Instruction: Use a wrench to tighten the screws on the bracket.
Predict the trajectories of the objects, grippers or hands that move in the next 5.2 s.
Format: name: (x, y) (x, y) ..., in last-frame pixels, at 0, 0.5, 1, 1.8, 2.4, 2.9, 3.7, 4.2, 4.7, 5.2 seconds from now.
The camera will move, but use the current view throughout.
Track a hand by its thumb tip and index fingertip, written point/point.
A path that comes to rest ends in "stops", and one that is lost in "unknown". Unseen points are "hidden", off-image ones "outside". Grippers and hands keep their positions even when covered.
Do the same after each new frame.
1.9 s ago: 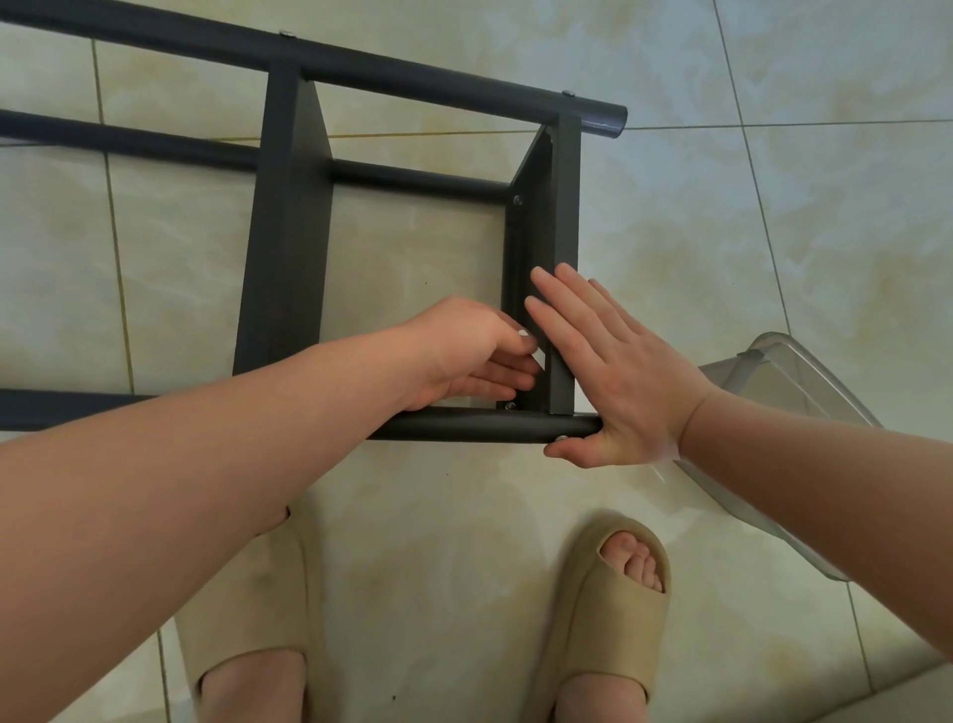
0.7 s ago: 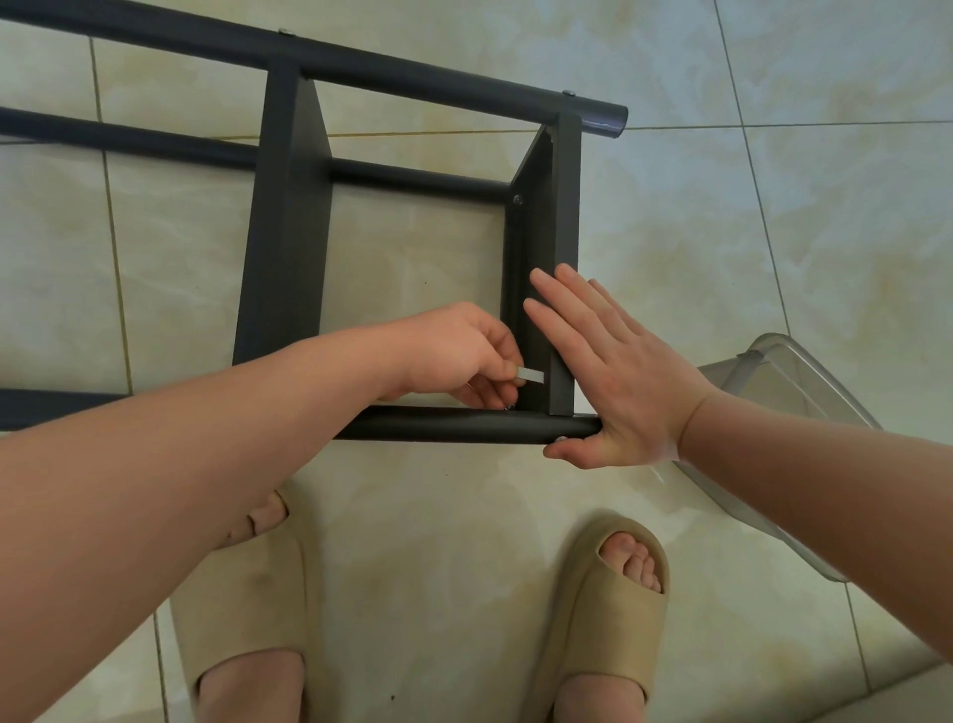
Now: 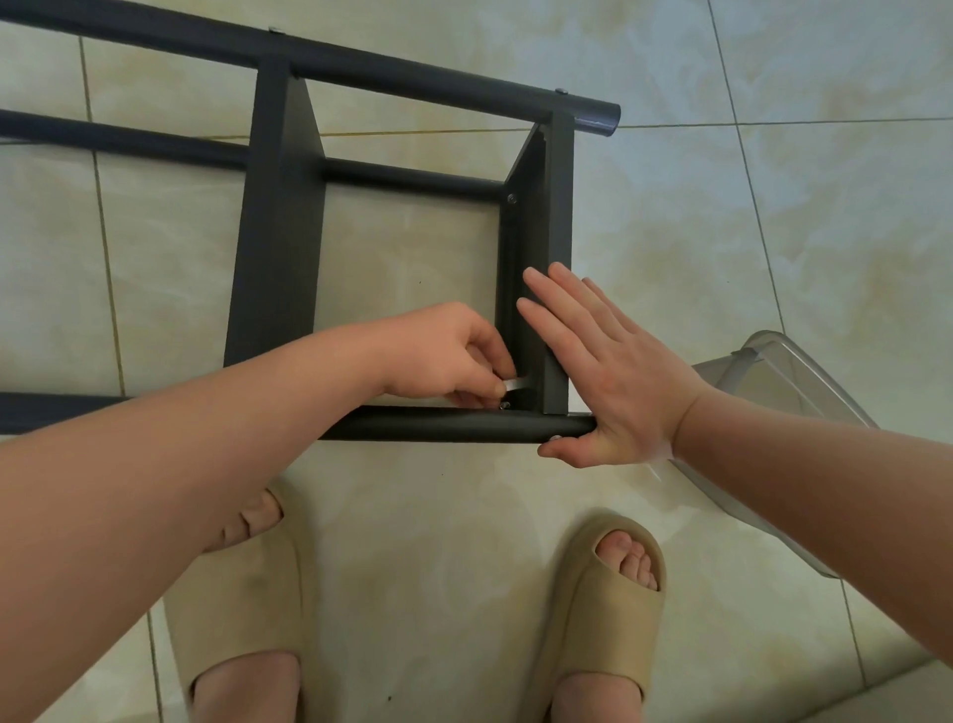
small silver wrench: (512, 385) (524, 353) (528, 349) (523, 360) (518, 380) (522, 392) (526, 359) (527, 352) (524, 356) (521, 365)
left hand: (499, 391)/(511, 383) (528, 352)/(531, 355) (533, 346)/(533, 355) (516, 350)/(521, 365) (504, 378)/(513, 392) (515, 399)/(514, 410) (529, 354)/(523, 349) (531, 347)/(529, 350) (526, 351)/(526, 358) (511, 358)/(517, 366)

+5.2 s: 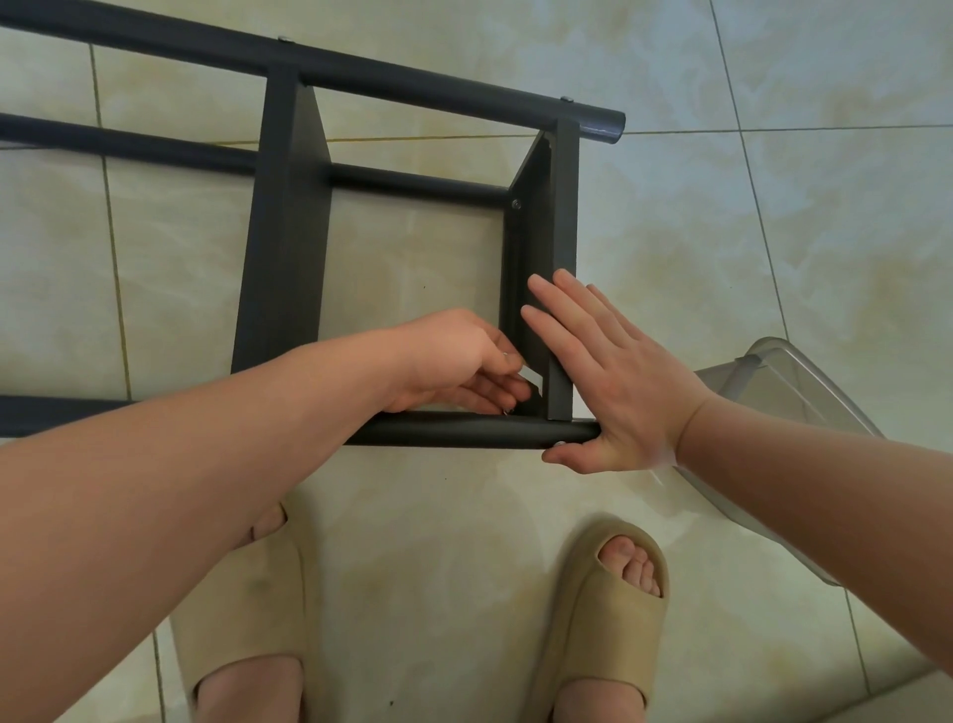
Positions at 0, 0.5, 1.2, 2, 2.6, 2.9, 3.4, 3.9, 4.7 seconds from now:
small silver wrench: (526, 371) (522, 384) (523, 400) (533, 364) (533, 359) (532, 356) (528, 365) (527, 379) (526, 397)
left hand: (516, 364)/(522, 372) (505, 379)/(514, 390) (510, 406)/(517, 417) (538, 355)/(531, 352) (542, 354)/(535, 353) (540, 357)/(534, 355) (525, 361)/(530, 370) (514, 376)/(522, 385) (517, 406)/(522, 411)

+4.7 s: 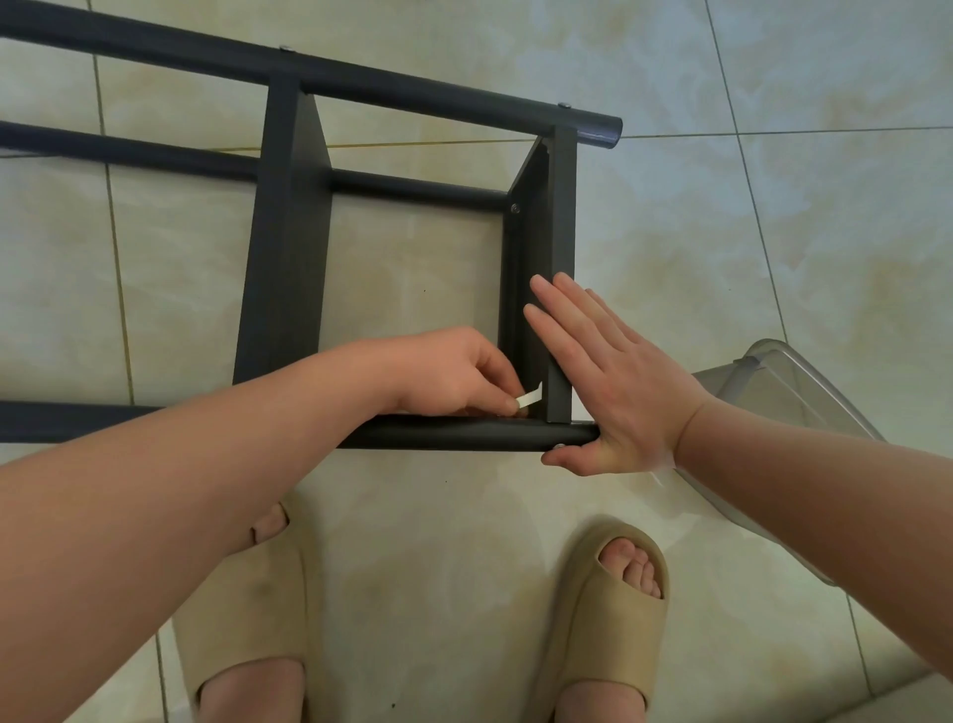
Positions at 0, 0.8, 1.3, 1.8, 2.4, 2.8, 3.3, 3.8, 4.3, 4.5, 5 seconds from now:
small silver wrench: (526, 400) (532, 369) (533, 356) (531, 357) (529, 367) (527, 381) (529, 399) (449, 356) (458, 49) (448, 39) outside
black metal shelf rack: (286, 258) (286, 258) (285, 258) (285, 258) (285, 257) (285, 257) (286, 258) (280, 245) (287, 262) (289, 275) (203, 328)
left hand: (517, 409)/(522, 414) (536, 356)/(529, 349) (541, 356)/(534, 349) (535, 360)/(536, 361) (524, 365)/(529, 371) (515, 383)/(523, 389) (518, 410)/(516, 416) (445, 363)/(446, 372) (423, 67)/(416, 61) (422, 69)/(411, 70) (410, 15)/(387, 38)
right hand: (530, 440)/(535, 301) (530, 442)/(536, 303) (530, 440)/(536, 302) (531, 443)/(535, 305) (529, 442)/(534, 304) (531, 441)/(534, 303) (529, 442)/(533, 304) (539, 454)/(528, 298) (534, 224)/(550, 76) (536, 226)/(546, 83) (576, 312)/(644, 96)

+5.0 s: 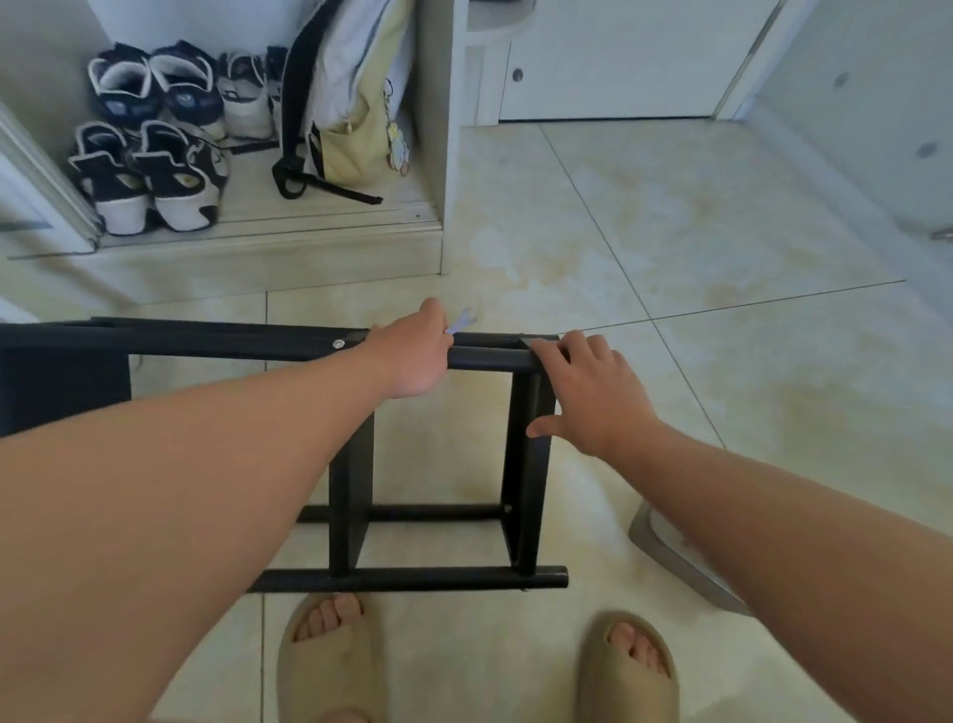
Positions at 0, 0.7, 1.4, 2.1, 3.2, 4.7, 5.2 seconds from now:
small silver wrench: (457, 323) (465, 632) (455, 714) (528, 695) (565, 657) (565, 680) (560, 698)
black metal shelf rack: (350, 455) (317, 621) (311, 665) (333, 627) stops
left hand: (441, 331)/(433, 337) (454, 640)/(448, 648) (427, 708)/outside (512, 695)/(520, 719) (572, 639)/(561, 622) (560, 659)/(565, 677) (546, 679)/(558, 696)
right hand: (524, 430)/(536, 339) (572, 700)/(601, 647) outside/(604, 607) outside/(589, 568) outside/(591, 570) stops

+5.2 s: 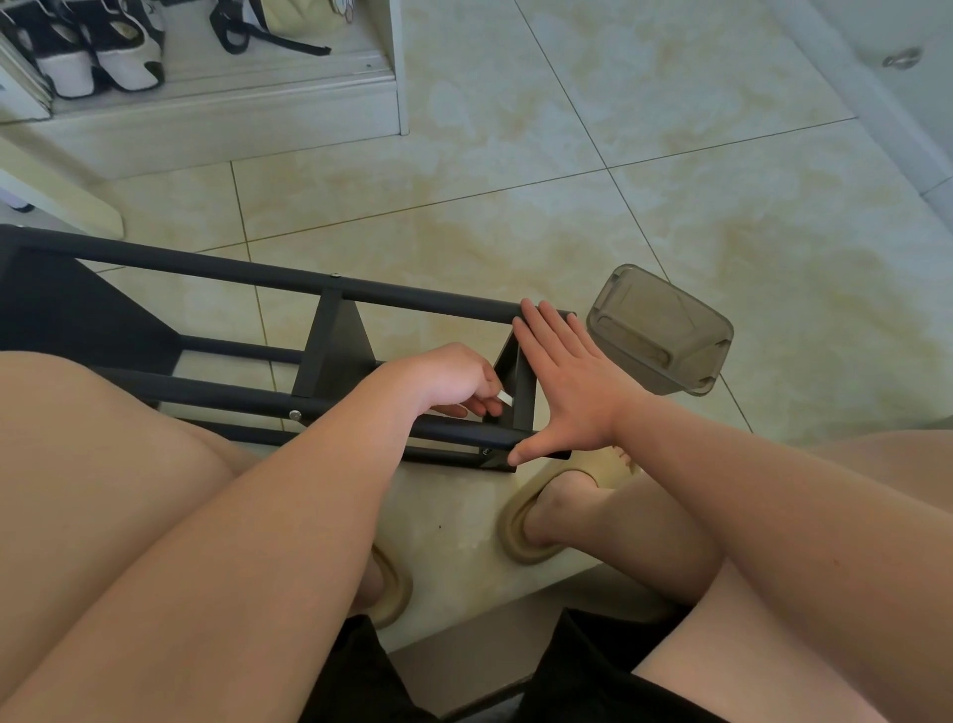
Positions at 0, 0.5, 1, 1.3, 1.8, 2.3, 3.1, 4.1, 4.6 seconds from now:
small silver wrench: (502, 397) (499, 409) (498, 412) (494, 402) (503, 389) (508, 374) (505, 385) (499, 400) (497, 412)
left hand: (492, 388)/(500, 394) (486, 406)/(495, 417) (484, 408)/(494, 417) (485, 393)/(498, 397) (502, 378)/(500, 371) (507, 362)/(506, 364) (504, 373)/(503, 384) (488, 391)/(495, 402) (484, 410)/(491, 419)

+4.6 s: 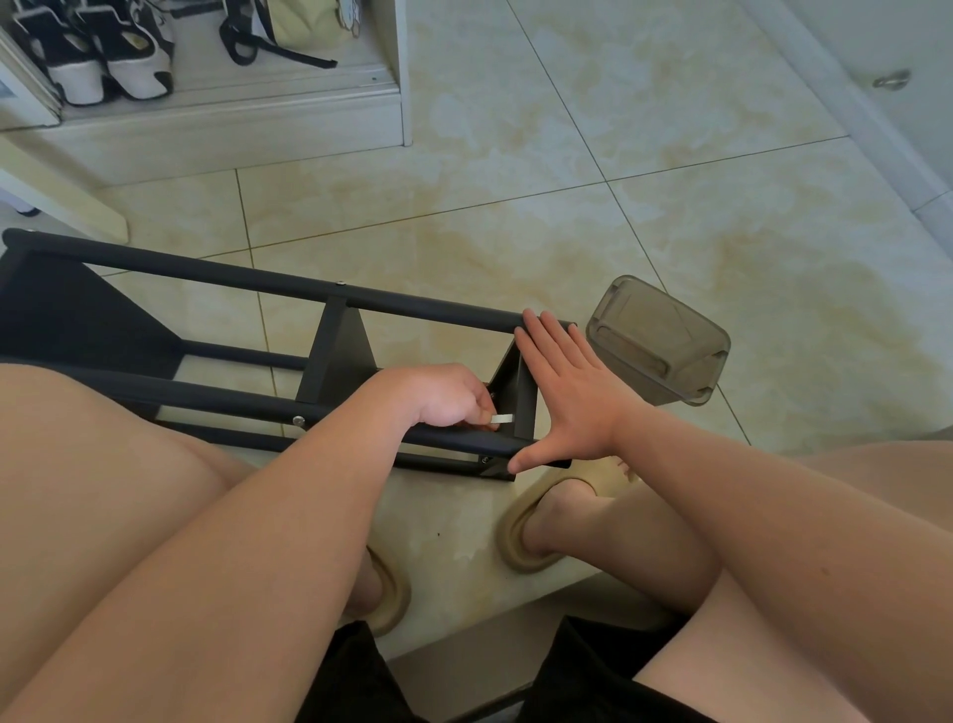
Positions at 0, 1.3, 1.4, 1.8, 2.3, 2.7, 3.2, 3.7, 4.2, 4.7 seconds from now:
small silver wrench: (499, 419) (506, 384) (507, 384) (509, 382) (508, 392) (505, 397) (501, 404) (499, 417) (490, 413) (504, 387)
left hand: (486, 417)/(492, 426) (509, 370)/(506, 363) (507, 369)/(509, 363) (508, 365)/(509, 369) (504, 380)/(508, 391) (499, 384)/(503, 392) (488, 394)/(498, 403) (483, 416)/(490, 428) (471, 412)/(478, 419) (498, 380)/(505, 385)

